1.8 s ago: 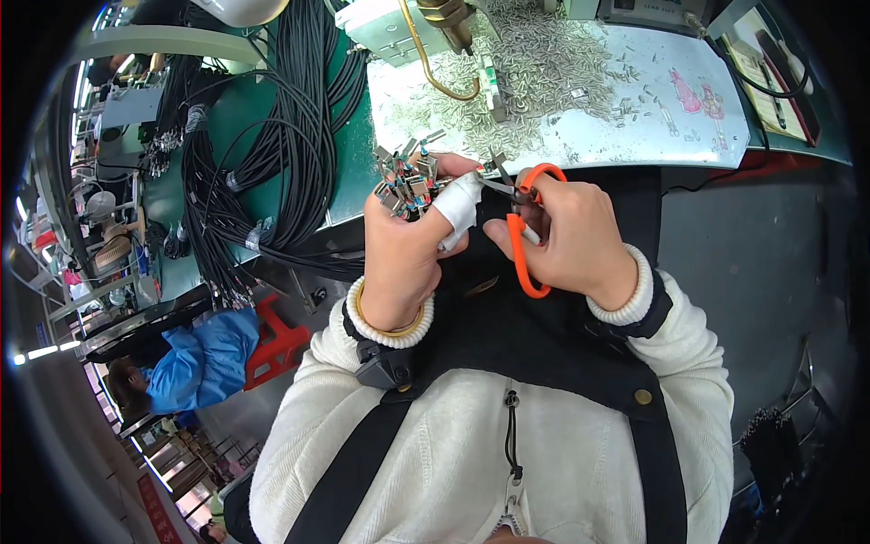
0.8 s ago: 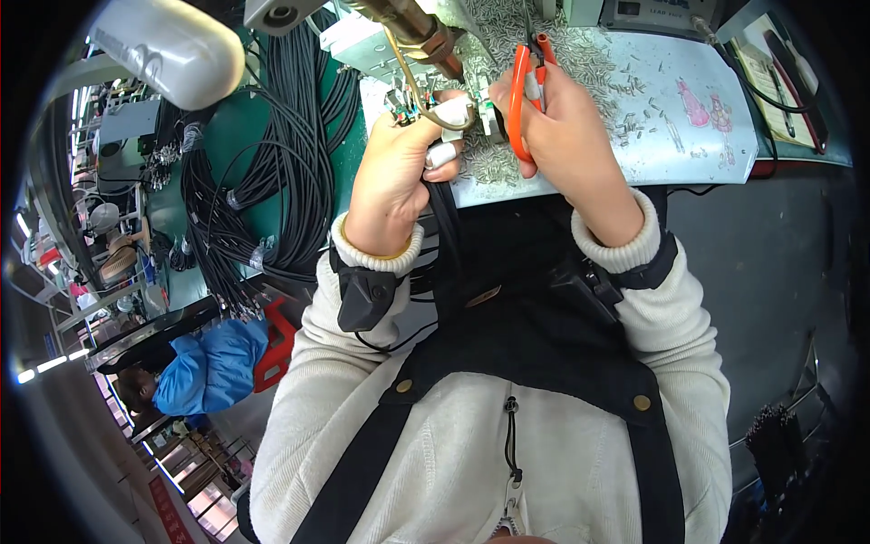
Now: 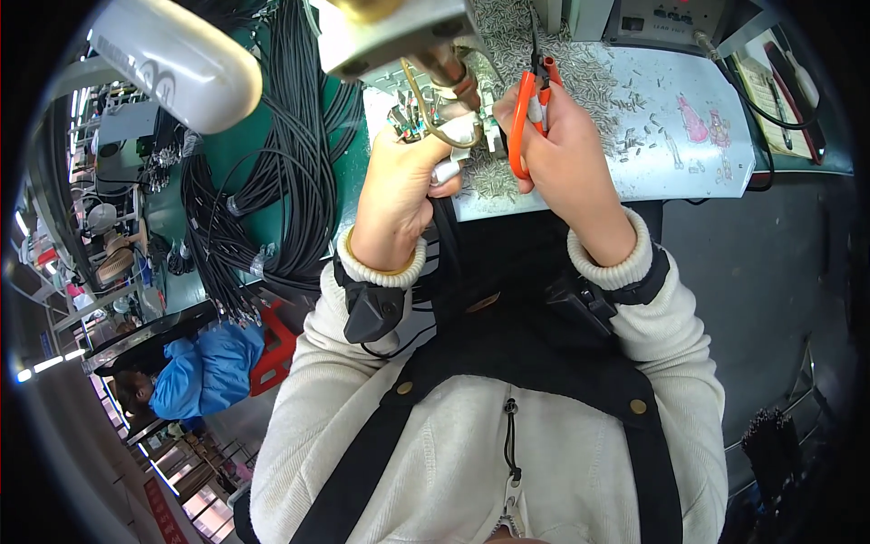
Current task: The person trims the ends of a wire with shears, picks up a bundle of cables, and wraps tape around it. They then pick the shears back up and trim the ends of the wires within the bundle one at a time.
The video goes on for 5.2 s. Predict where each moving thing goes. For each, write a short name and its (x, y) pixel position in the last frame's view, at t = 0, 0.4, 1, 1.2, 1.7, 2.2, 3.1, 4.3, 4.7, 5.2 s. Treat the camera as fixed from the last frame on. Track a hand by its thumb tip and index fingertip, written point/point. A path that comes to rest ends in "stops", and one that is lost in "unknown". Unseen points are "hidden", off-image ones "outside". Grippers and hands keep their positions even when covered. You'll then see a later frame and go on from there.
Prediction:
orange-handled shears: (531, 95) (601, 151) (549, 190) (539, 251) (561, 239) (553, 238) (538, 88) (553, 151) (563, 232) (521, 241)
bundle of black cables with metal connectors: (413, 122) (394, 199) (452, 267) (426, 216) (437, 241) (419, 216) (420, 119) (408, 170) (411, 215) (412, 224)
left hand: (462, 126)/(460, 114) (451, 188)/(462, 171) (485, 238)/(491, 225) (476, 227)/(480, 206) (487, 223)/(482, 204) (480, 226)/(478, 208) (458, 113)/(463, 112) (461, 182)/(465, 166) (467, 222)/(468, 203) (469, 227)/(467, 204)
right hand: (494, 109)/(504, 114) (537, 156)/(526, 154) (504, 233)/(518, 246) (499, 209)/(506, 207) (521, 218)/(520, 202) (517, 245)/(537, 229) (499, 104)/(510, 120) (505, 162)/(511, 167) (519, 233)/(542, 226) (492, 263)/(525, 243)

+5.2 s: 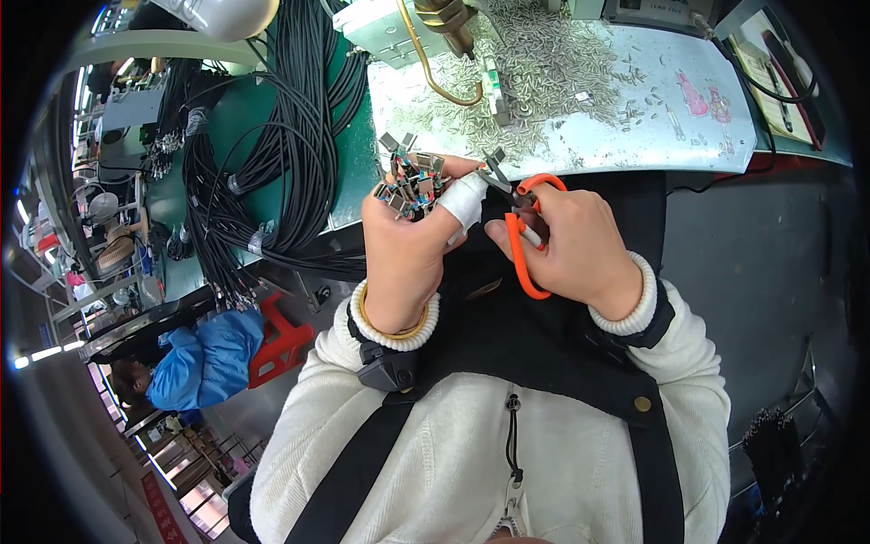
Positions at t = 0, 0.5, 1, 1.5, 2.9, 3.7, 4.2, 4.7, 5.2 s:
orange-handled shears: (523, 211) (520, 209) (578, 100) (534, 60) (544, 187) (534, 251) (562, 233) (524, 219) (551, 176)
bundle of black cables with metal connectors: (412, 186) (416, 166) (421, 90) (415, 87) (446, 210) (419, 196) (434, 219) (404, 202) (415, 113)
left hand: (470, 189)/(468, 167) (473, 174)/(472, 158) (462, 89)/(468, 83) (459, 90)/(463, 87) (491, 227)/(495, 222) (469, 209)/(470, 191) (481, 213)/(471, 190) (466, 203)/(460, 186) (459, 118)/(463, 107)
right hand: (494, 233)/(528, 213) (498, 220)/(530, 221) (521, 115)/(528, 131) (498, 78)/(506, 88) (500, 179)/(520, 189) (519, 205)/(498, 179) (511, 209)/(510, 195) (501, 232)/(524, 215) (501, 182)/(514, 197)

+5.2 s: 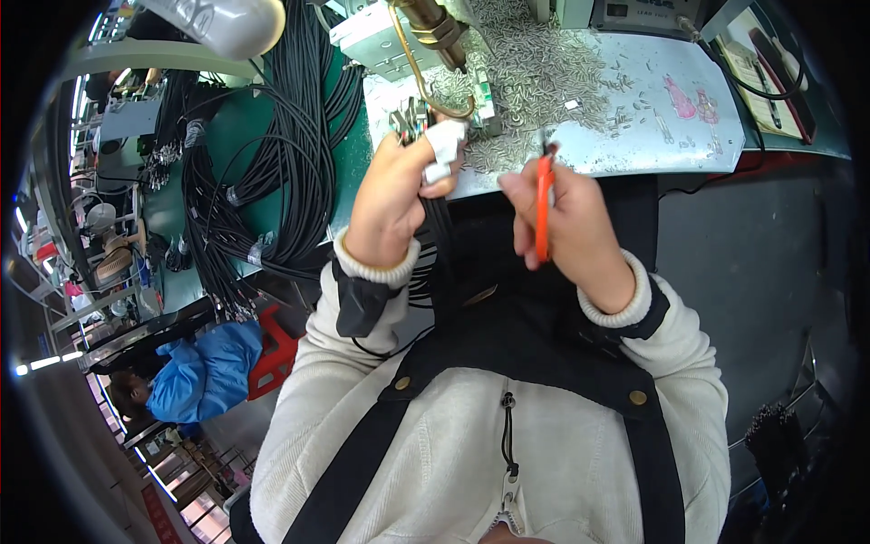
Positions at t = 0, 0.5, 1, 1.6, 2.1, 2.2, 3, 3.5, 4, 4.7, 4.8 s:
orange-handled shears: (545, 184) (523, 67) (525, 68) (586, 139) (574, 170) (575, 185) (526, 240) (557, 164) (517, 211) (531, 66) (533, 67)
bundle of black cables with metal connectors: (412, 125) (417, 99) (413, 100) (418, 198) (434, 226) (434, 221) (429, 190) (433, 198) (414, 183) (419, 100) (418, 98)
left hand: (455, 130)/(458, 118) (458, 102)/(461, 97) (460, 104)/(455, 98) (465, 201)/(480, 179) (482, 228)/(488, 197) (481, 226)/(486, 196) (470, 204)/(470, 188) (476, 189)/(460, 164) (467, 187)/(466, 169) (458, 101)/(462, 96) (457, 101)/(462, 96)
right hand: (497, 191)/(510, 206) (490, 85)/(495, 98) (496, 91)/(498, 96) (518, 146)/(522, 157) (507, 186)/(513, 179) (509, 187)/(515, 178) (502, 196)/(504, 187) (499, 178)/(502, 179) (499, 226)/(531, 220) (496, 90)/(503, 97) (493, 89)/(499, 96)

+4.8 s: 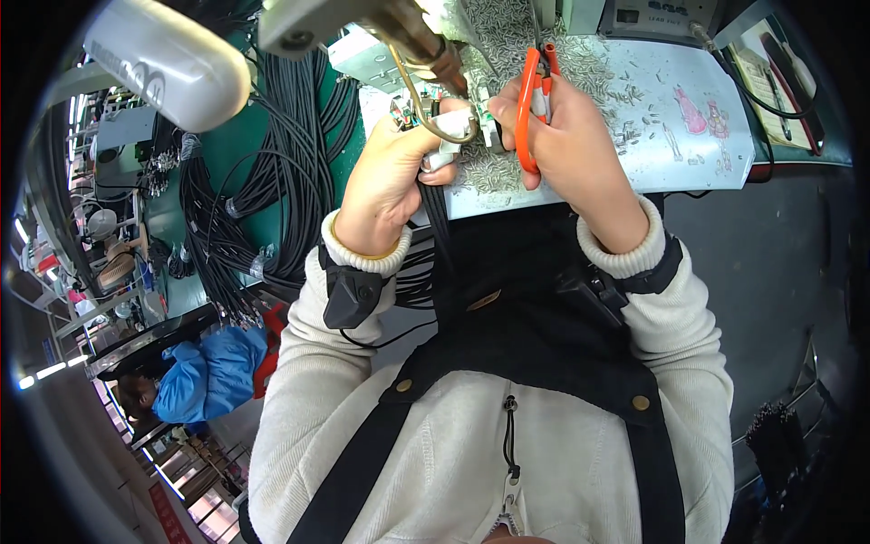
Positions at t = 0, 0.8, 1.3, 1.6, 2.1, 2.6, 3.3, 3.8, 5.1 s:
orange-handled shears: (534, 79) (545, 95) (558, 169) (528, 209) (517, 261) (542, 234) (556, 111) (533, 85) (544, 171)
bundle of black cables with metal connectors: (413, 113) (407, 135) (420, 220) (417, 219) (414, 217) (414, 211) (418, 124) (415, 117) (421, 235)
left hand: (455, 117)/(459, 110) (453, 137)/(466, 121) (477, 219)/(473, 208) (467, 224)/(463, 209) (471, 226)/(467, 204) (467, 217)/(468, 203) (453, 123)/(463, 113) (453, 118)/(456, 114) (467, 213)/(471, 203)
right hand: (492, 104)/(499, 109) (499, 119)/(504, 121) (500, 196)/(510, 196) (489, 223)/(497, 211) (510, 217)/(501, 210) (501, 233)/(524, 226) (505, 131)/(517, 140) (491, 108)/(500, 112) (497, 218)/(504, 217)

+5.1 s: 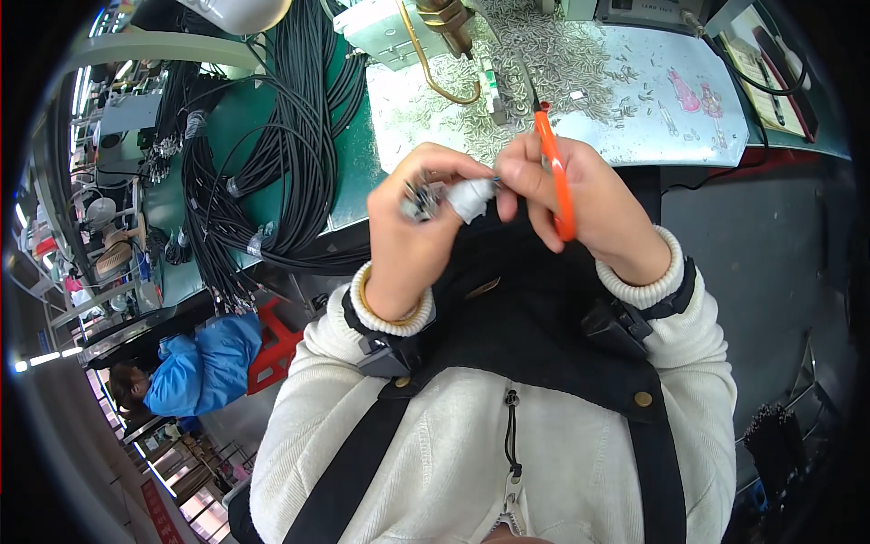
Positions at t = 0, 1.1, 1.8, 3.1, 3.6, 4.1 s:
orange-handled shears: (546, 139) (530, 204) (540, 63) (596, 157) (544, 156) (521, 245)
bundle of black cables with metal connectors: (426, 199) (407, 187) (417, 92) (418, 184) (424, 212) (416, 195)
left hand: (472, 177)/(476, 167) (469, 181)/(466, 166) (460, 91)/(469, 84) (485, 188)/(484, 151) (475, 205)/(473, 182) (471, 210)/(471, 185)
right hand: (501, 183)/(507, 184) (509, 217)/(529, 203) (504, 84)/(512, 91) (529, 138)/(540, 135) (505, 187)/(514, 198) (523, 199)/(496, 184)

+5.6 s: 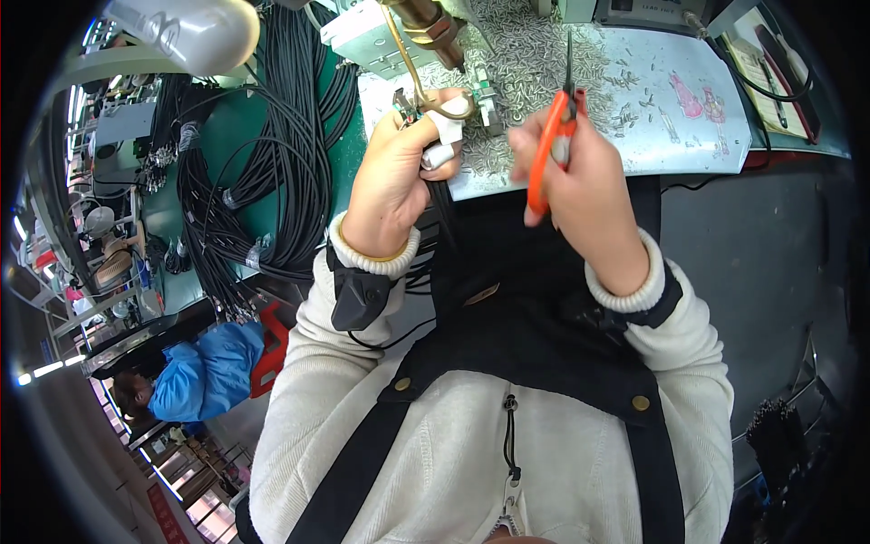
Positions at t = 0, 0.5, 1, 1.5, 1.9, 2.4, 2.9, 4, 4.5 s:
orange-handled shears: (557, 120) (537, 64) (539, 70) (516, 203) (543, 165) (534, 259) (561, 202) (534, 66) (531, 69)
bundle of black cables with metal connectors: (411, 109) (414, 99) (408, 103) (455, 219) (431, 229) (412, 204) (413, 216) (415, 101) (412, 101)
left hand: (457, 116)/(466, 106) (458, 97)/(453, 96) (455, 111)/(460, 99) (484, 220)/(499, 191) (468, 213)/(478, 187) (467, 209)/(467, 192) (474, 203)/(467, 184) (457, 98)/(465, 93) (455, 104)/(447, 97)
right hand: (510, 141)/(523, 155) (496, 85)/(502, 95) (495, 91)/(505, 96) (497, 180)/(520, 170) (498, 204)/(512, 218) (515, 205)/(501, 187) (505, 195)/(510, 187) (496, 87)/(505, 95) (494, 93)/(503, 95)

